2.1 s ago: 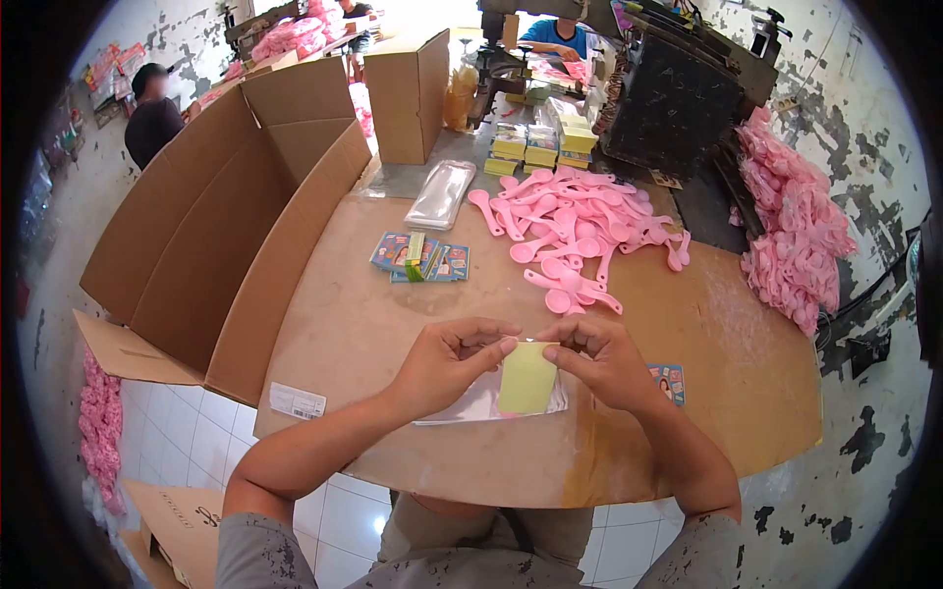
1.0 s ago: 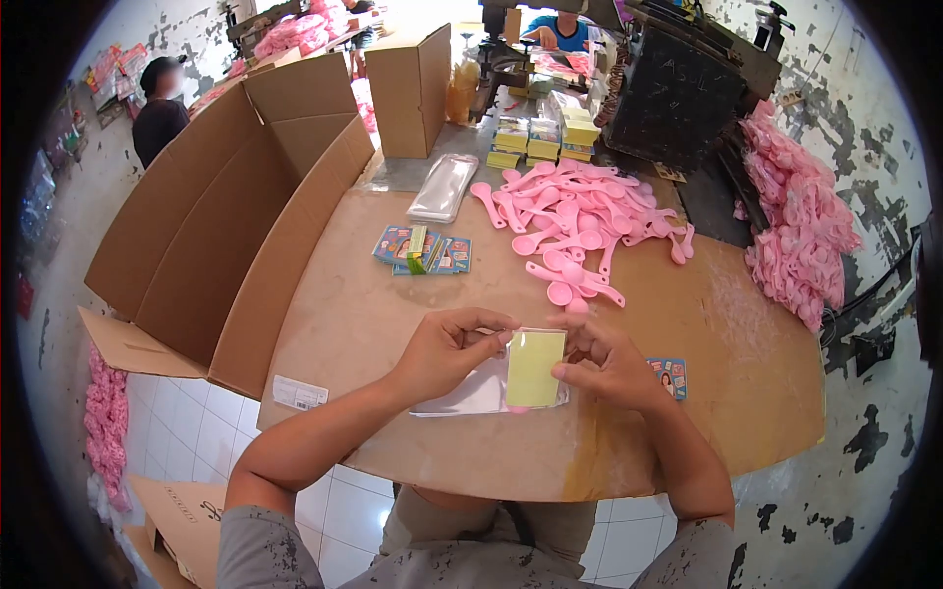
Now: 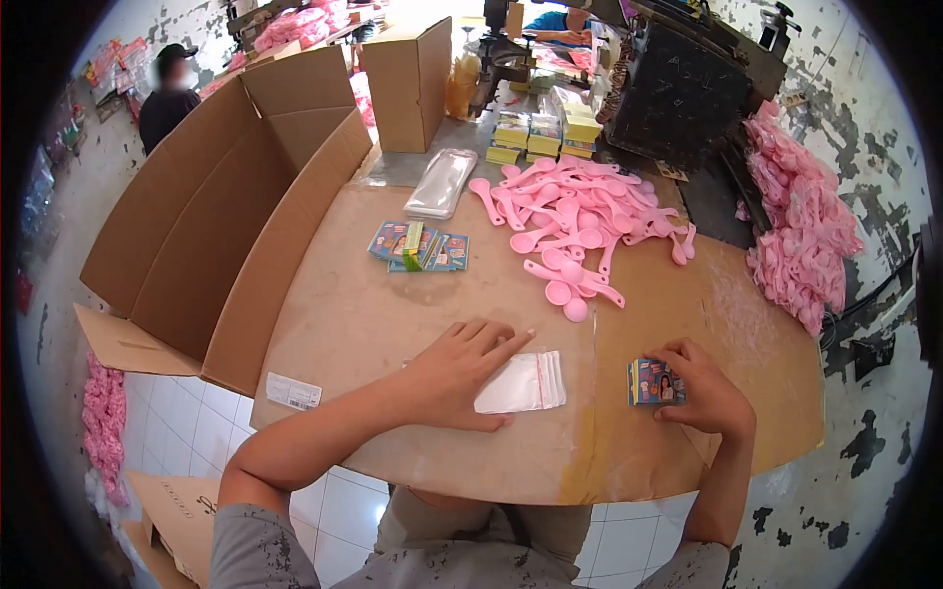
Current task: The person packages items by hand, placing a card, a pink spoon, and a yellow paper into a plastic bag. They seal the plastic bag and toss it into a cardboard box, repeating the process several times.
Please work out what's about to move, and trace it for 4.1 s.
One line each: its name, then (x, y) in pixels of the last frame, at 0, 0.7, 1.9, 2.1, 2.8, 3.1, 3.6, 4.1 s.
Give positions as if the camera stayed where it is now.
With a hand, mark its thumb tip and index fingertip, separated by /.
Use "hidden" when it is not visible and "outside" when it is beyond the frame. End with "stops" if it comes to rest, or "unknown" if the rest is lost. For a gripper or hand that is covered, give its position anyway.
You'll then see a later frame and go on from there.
stack of blue picture cards: (656, 381) (594, 354) (574, 362) stops
stack of clear plastic bags: (494, 383) (480, 358) (468, 359) stops
clear plastic bag: hidden (480, 356) (479, 383) (481, 383) (487, 386) (486, 381) (492, 392) (482, 416)
blue picture card with yellow back: hidden (595, 348) (577, 336) (557, 358) (498, 378) (495, 370) (500, 392) (484, 421)
pink plastic spoon: hidden hidden hidden hidden (580, 291) (588, 296) (550, 354) (486, 410)
left hand: (503, 412)/(535, 331) (498, 364)/(508, 312) (508, 348)/(511, 319) (515, 361)/(522, 324) (510, 355)/(522, 321) (508, 350)/(520, 321) (519, 363)/(530, 348) (515, 380)/(542, 370)
right hand: (665, 412)/(655, 359) (600, 373)/(593, 323) (591, 334)/(590, 310) (573, 348)/(566, 334) (601, 305)/(602, 284) (620, 303)/(614, 290) (574, 349)/(571, 292) (540, 396)/(515, 370)

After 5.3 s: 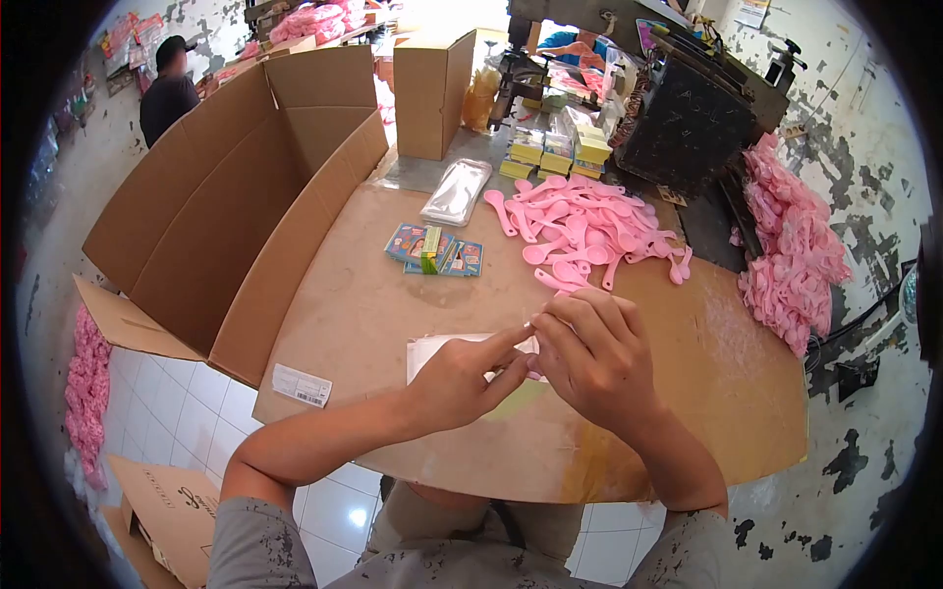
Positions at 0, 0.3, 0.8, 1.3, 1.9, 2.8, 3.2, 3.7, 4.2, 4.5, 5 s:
clear plastic bag: (510, 389) (512, 390) (517, 376) (526, 367) (539, 375) (544, 377) (539, 376) (539, 376) (539, 343) (328, 115) hidden
blue picture card with yellow back: (508, 398) (509, 397) (517, 378) (526, 370) (539, 377) (544, 381) (539, 379) (539, 378) (539, 345) (328, 116) hidden
pink plastic spoon: hidden hidden hidden (511, 404) (527, 410) (531, 412) (527, 411) (528, 414) (536, 388) hidden hidden
left hand: (528, 366)/(537, 325) (526, 368)/(542, 326) (525, 349)/(534, 337) (519, 329)/(532, 328) (521, 341)/(526, 330) (522, 353)/(532, 334) (512, 352)/(530, 341) (518, 347)/(527, 335) (510, 341)/(512, 321) (421, 238)/(430, 214) (506, 352)/(507, 336)
right hand: (543, 347)/(549, 324) (575, 316)/(581, 306) (757, 342)/(756, 317) (632, 350)/(631, 320) (566, 352)/(559, 343) (571, 355)/(563, 344) (575, 357)/(564, 348) (567, 362)/(561, 335) (578, 353)/(575, 326) (619, 336)/(620, 312) (623, 344)/(625, 332)

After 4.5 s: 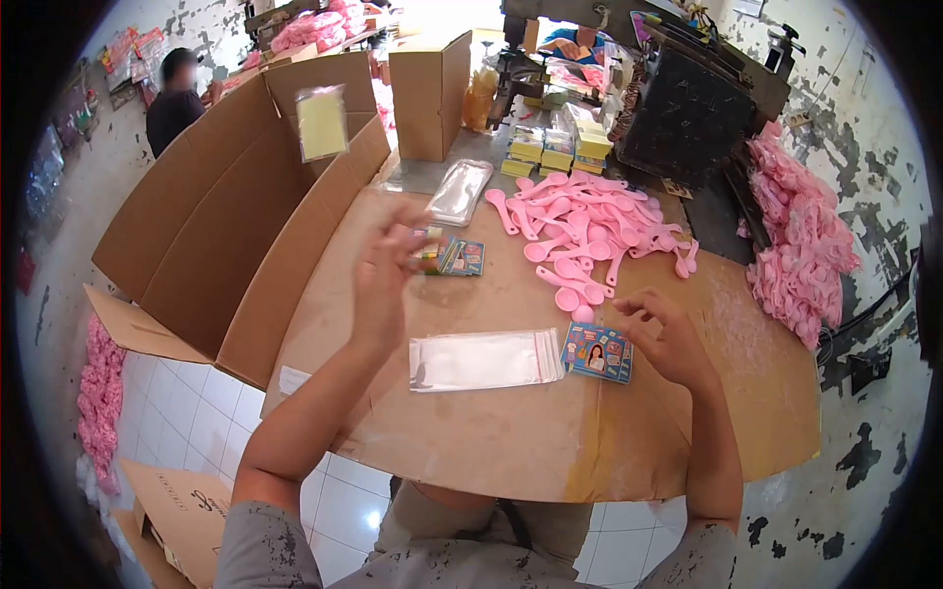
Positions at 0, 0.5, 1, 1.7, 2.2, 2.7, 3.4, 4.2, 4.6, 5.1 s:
clear plastic bag: (486, 359) (499, 357) (501, 357) (498, 365) (505, 366) (501, 380) (499, 379) (502, 374) (496, 400) (517, 380)
blue picture card with yellow back: (600, 352) (604, 352) (549, 379) (525, 390) (584, 325) (548, 365) (508, 376) (507, 371) (502, 400) (508, 394)
pink plastic spoon: hidden hidden hidden hidden hidden hidden (581, 270) (566, 340) (506, 389) (497, 400)
left hand: (416, 239)/(426, 215) (507, 350)/(508, 334) (509, 329)/(510, 319) (517, 336)/(519, 332) (514, 328)/(514, 297) (527, 368)/(539, 330) (523, 358)/(537, 329) (524, 350)/(536, 326) (531, 362)/(550, 347) (528, 373)/(549, 340)
right hand: (621, 331)/(621, 307) (626, 340)/(629, 328) (573, 369)/(561, 356) (561, 375)/(547, 364) (605, 328)/(606, 310) (578, 347)/(581, 330) (591, 282)/(587, 267) (587, 343)/(571, 328) (541, 365)/(503, 328) (556, 361)/(547, 347)

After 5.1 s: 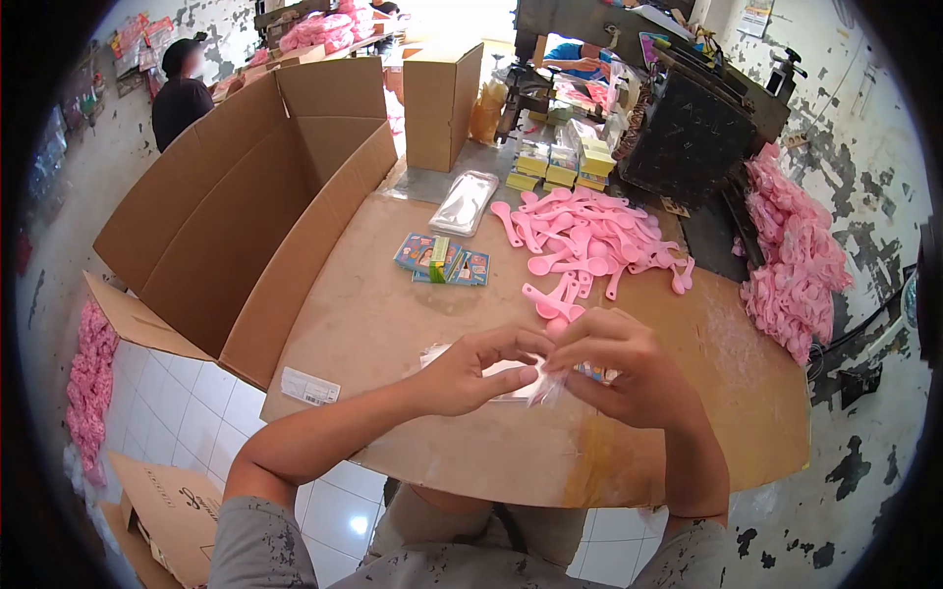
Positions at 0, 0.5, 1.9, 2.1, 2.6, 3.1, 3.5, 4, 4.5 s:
clear plastic bag: (530, 386) (522, 387) (508, 388) (512, 389) (512, 377) (513, 373) (512, 374) (531, 375) (538, 378)
blue picture card with yellow back: (516, 400) (523, 393) (507, 394) (512, 395) (511, 380) (513, 376) (512, 377) (531, 376) (538, 381)
pink plastic spoon: (505, 406) (496, 416) (474, 418) (480, 419) (498, 412) (497, 406) (496, 408) (520, 410) (528, 416)
left hand: (535, 380)/(555, 349) (527, 360)/(544, 342) (521, 354)/(536, 315) (523, 362)/(540, 317) (520, 343)/(533, 307) (524, 337)/(535, 330) (521, 338)/(531, 332) (527, 340)/(537, 336) (527, 356)/(539, 342)
right hand: (565, 369)/(558, 356) (562, 343)/(560, 323) (592, 322)/(596, 311) (563, 336)/(566, 325) (689, 331)/(689, 330) (750, 344)/(752, 322) (738, 330)/(736, 314) (571, 368)/(570, 336) (568, 358)/(561, 350)

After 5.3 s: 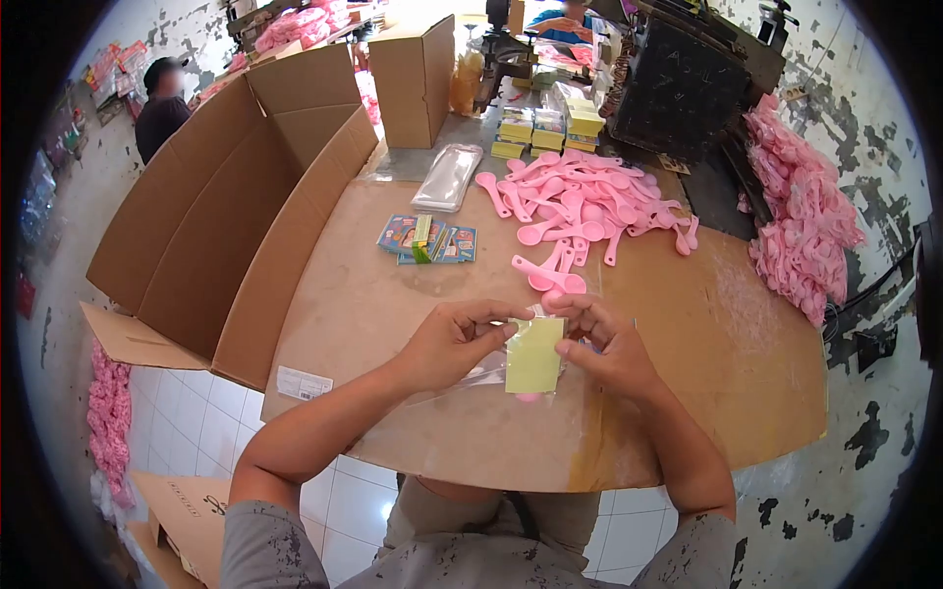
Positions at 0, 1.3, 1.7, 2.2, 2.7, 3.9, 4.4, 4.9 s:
clear plastic bag: hidden (495, 347) (489, 354) (478, 381) (503, 382) (500, 356) (485, 338) (483, 336)
blue picture card with yellow back: hidden (603, 322) (567, 327) (550, 360) (535, 369) (511, 352) (489, 326) (483, 324)
left hand: (512, 336)/(526, 319) (498, 320)/(497, 307) (514, 330)/(516, 300) (521, 345)/(525, 306) (529, 362)/(540, 314) (520, 349)/(536, 313) (503, 318)/(517, 294) (503, 315)/(513, 292)
right hand: (558, 342)/(553, 316) (614, 322)/(616, 298) (587, 340)/(581, 318) (575, 359)/(564, 333) (564, 363)/(566, 333) (555, 366)/(557, 354) (556, 296)/(549, 273) (557, 256)/(560, 219)

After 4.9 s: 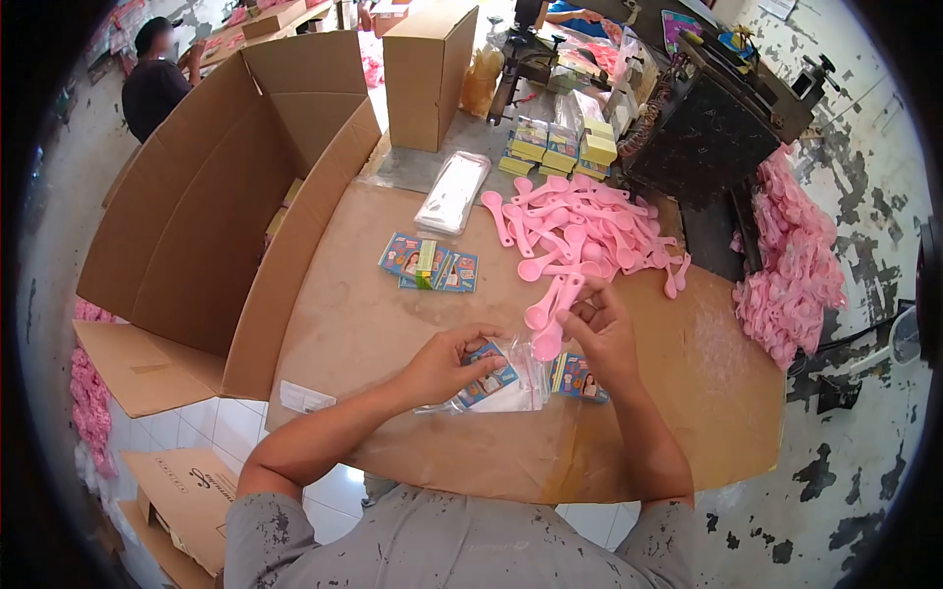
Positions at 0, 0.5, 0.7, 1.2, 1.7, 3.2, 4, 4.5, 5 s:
clear plastic bag: (480, 377) (489, 389) (488, 388) (495, 399) (489, 393) (488, 397) (502, 395) (510, 386) (513, 389)
blue picture card with yellow back: (483, 374) (489, 389) (490, 386) (494, 401) (476, 405) (483, 404) (500, 399) (510, 391) (512, 393)
pink plastic spoon: (556, 327) (535, 343) (532, 353) (528, 353) (474, 396) hidden hidden hidden hidden
left hand: (501, 362)/(511, 337) (505, 375)/(516, 358) (506, 368)/(516, 349) (505, 375)/(519, 359) (507, 372)/(523, 356) (500, 368)/(517, 338) (504, 361)/(513, 356) (502, 363)/(513, 347) (496, 362)/(510, 358)
right hand: (558, 317)/(566, 279) (542, 331)/(561, 287) (541, 337)/(555, 296) (545, 334)/(558, 300) (537, 360)/(529, 352) (685, 384)/(686, 375) (527, 382)/(524, 361) (538, 369)/(533, 360) (543, 371)/(535, 363)

